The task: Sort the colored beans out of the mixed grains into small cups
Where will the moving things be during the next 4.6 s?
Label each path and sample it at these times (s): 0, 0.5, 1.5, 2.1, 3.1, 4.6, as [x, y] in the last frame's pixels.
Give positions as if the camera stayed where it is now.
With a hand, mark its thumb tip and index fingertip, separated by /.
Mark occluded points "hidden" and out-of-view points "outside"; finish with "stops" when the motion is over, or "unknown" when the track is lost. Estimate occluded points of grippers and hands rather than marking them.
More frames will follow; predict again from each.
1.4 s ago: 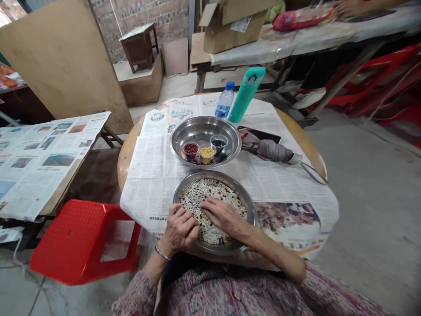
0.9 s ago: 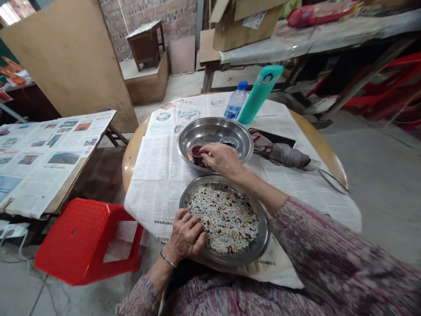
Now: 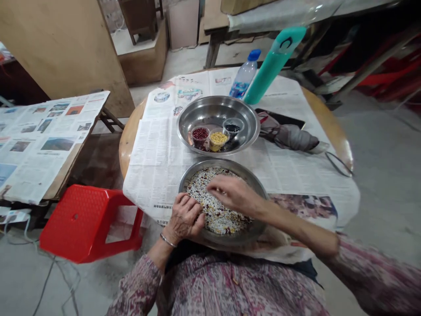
left hand: [203, 213]/[203, 214] [203, 211]/[203, 215] [207, 218]/[203, 208] [208, 219]/[201, 204] [208, 215]/[201, 218] [204, 212]/[201, 217]
right hand: [209, 189]/[206, 192] [210, 179]/[204, 177] [203, 215]/[198, 212] [203, 183]/[201, 176] [223, 215]/[222, 220] [200, 216]/[191, 196]

